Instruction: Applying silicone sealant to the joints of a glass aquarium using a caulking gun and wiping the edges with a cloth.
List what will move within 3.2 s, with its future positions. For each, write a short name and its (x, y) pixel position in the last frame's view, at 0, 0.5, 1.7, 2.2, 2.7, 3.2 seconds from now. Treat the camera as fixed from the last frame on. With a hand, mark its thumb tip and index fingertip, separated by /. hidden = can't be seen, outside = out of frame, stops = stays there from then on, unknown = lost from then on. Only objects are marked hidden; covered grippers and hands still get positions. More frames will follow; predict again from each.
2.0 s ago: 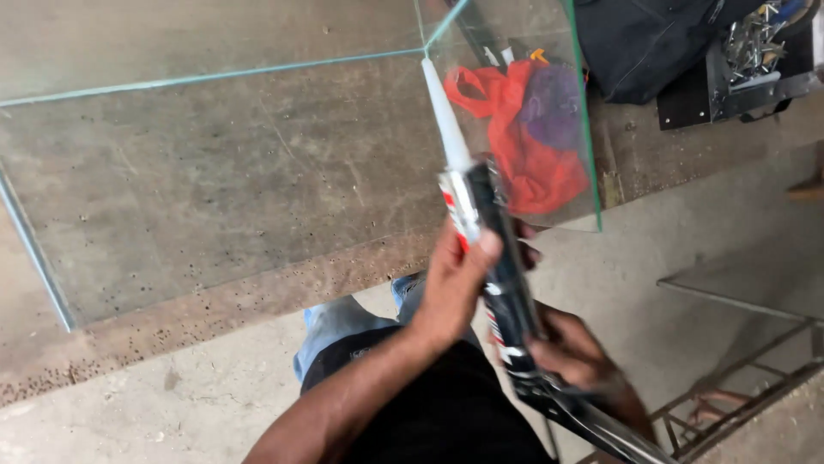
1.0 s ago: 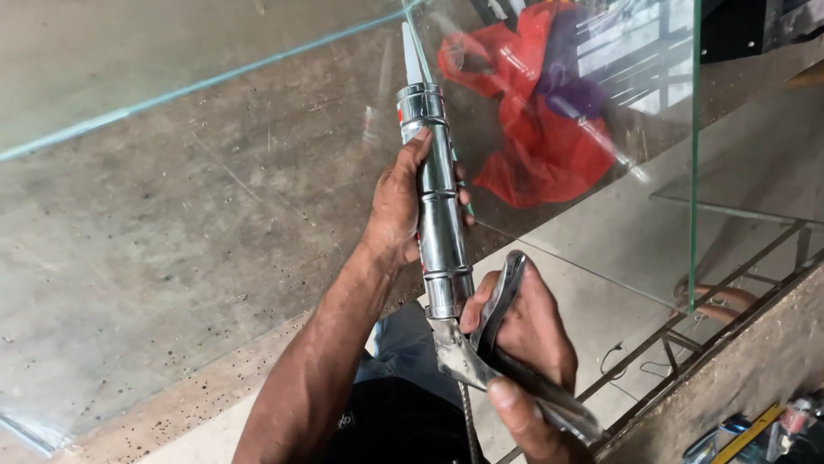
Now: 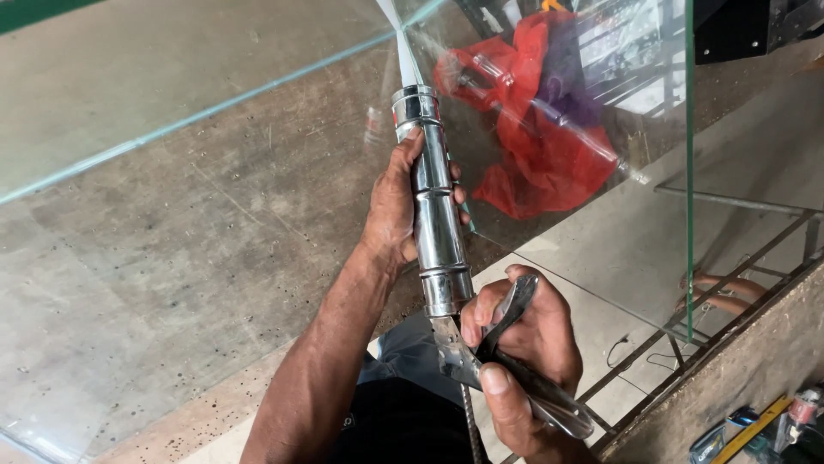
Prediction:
metal caulking gun with sealant tube: (439, 235) (440, 232) (481, 290) (494, 334) (453, 256) (450, 241)
left hand: (417, 135)/(443, 151) (418, 133)/(442, 150) (483, 190)/(505, 217) (475, 242)/(510, 255) (426, 150)/(454, 167) (427, 137)/(453, 155)
right hand: (491, 371)/(510, 271) (492, 367)/(510, 271) (570, 402)/(520, 432) (567, 434)/(530, 452) (509, 396)/(530, 295) (503, 380)/(523, 285)

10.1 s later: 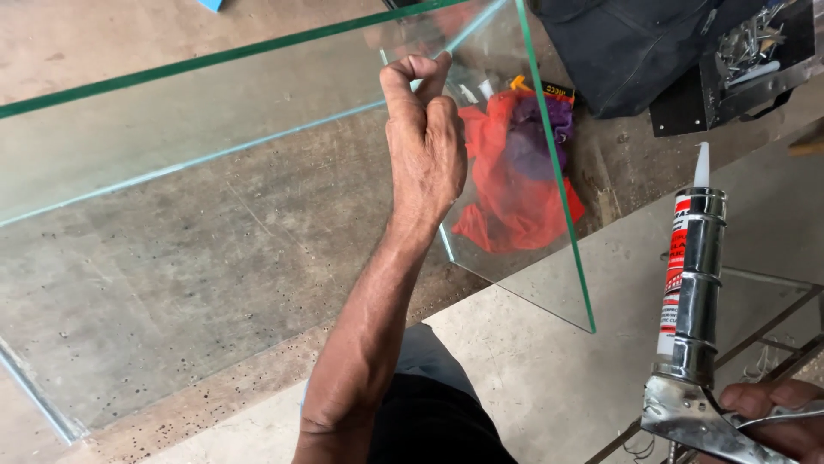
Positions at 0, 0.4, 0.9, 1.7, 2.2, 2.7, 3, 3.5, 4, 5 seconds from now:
metal caulking gun with sealant tube: (689, 309) (685, 316) (691, 326) (725, 220) (753, 165) outside outside (769, 50) (717, 40) (803, 9)
purple cloth: (539, 135) (539, 135) (539, 135) (539, 135) (539, 135) (539, 135) (539, 135) (539, 135) (539, 135) (583, 156)
left hand: (438, 110)/(430, 87) (451, 106)/(448, 69) (494, 83)/(493, 47) outside (654, 252)/(616, 232) (603, 221)/(587, 211) (718, 166)/(688, 158) (712, 136)/(678, 136) (638, 166)/(620, 164) (556, 159)/(547, 165)
right hand: outside/(809, 390) (806, 450)/(772, 400) (815, 460)/(773, 419) outside outside outside outside outside (803, 69)/(775, 64) (765, 40)/outside

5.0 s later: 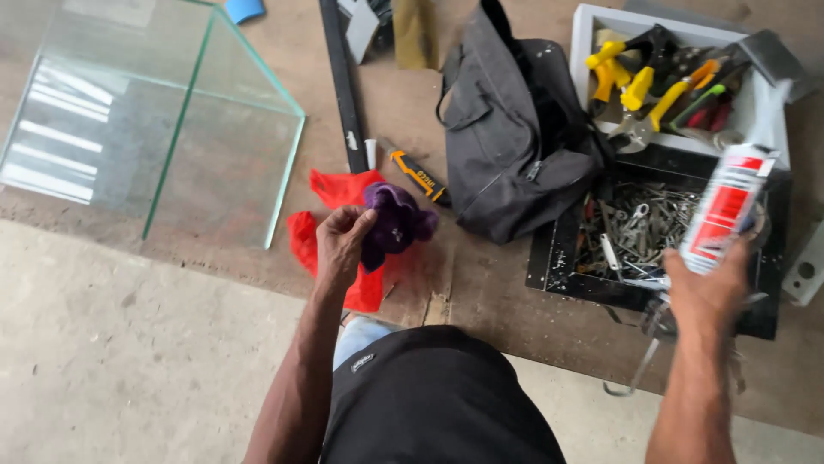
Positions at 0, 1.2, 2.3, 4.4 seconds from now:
metal caulking gun with sealant tube: (715, 238) (503, 308) (494, 322) (384, 228)
purple cloth: (395, 222) (458, 192) (450, 191) outside
left hand: (375, 212)/(370, 215) (437, 183)/(447, 183) (438, 181)/(442, 179) outside/(31, 340)
right hand: (669, 251)/(736, 230) (498, 336)/(517, 276) (492, 353)/(514, 297) (367, 240)/(395, 215)

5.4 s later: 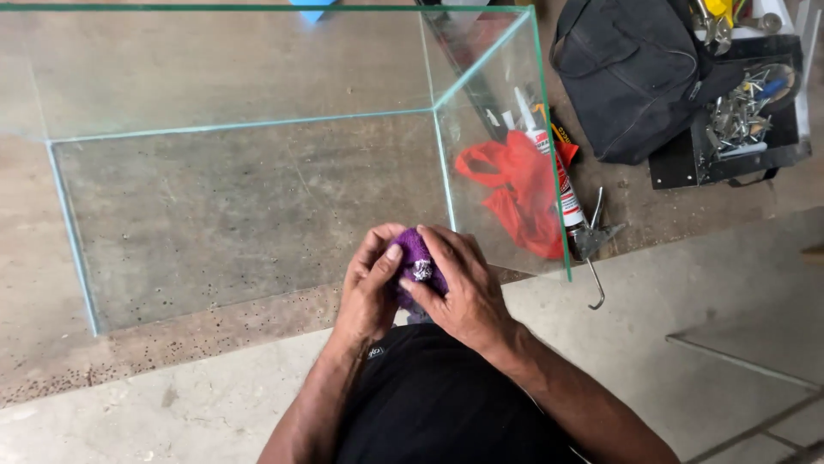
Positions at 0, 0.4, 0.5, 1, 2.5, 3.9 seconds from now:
purple cloth: (417, 267) (406, 263) (422, 267) (499, 332) (534, 339) (534, 335)
left hand: (403, 251)/(407, 231) (401, 235)/(402, 224) (388, 218)/(392, 212) (428, 139)/(423, 125) (449, 114)/(460, 105) (528, 46)/outside
right hand: (402, 282)/(419, 226) (408, 255)/(404, 219) (418, 257)/(414, 229) (507, 327)/(511, 302) (541, 329)/(550, 308) (539, 324)/(550, 304)

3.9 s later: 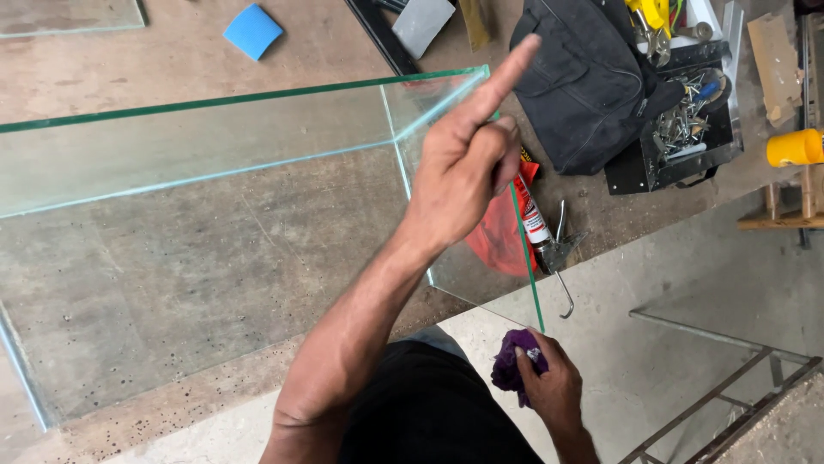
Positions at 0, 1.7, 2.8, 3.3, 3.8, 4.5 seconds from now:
purple cloth: (516, 362) (681, 451) (503, 445) (463, 452) (469, 448) (468, 442)
left hand: (495, 128)/(519, 54) (507, 441)/(553, 403) outside/(514, 449) (392, 314)/(396, 279) (399, 195)/(392, 163) (397, 189)/(401, 159)
right hand: (521, 351)/(529, 329) (694, 452)/(729, 442) (492, 436)/(499, 412) (461, 427)/(460, 412) (467, 425)/(465, 414) (467, 419)/(465, 408)

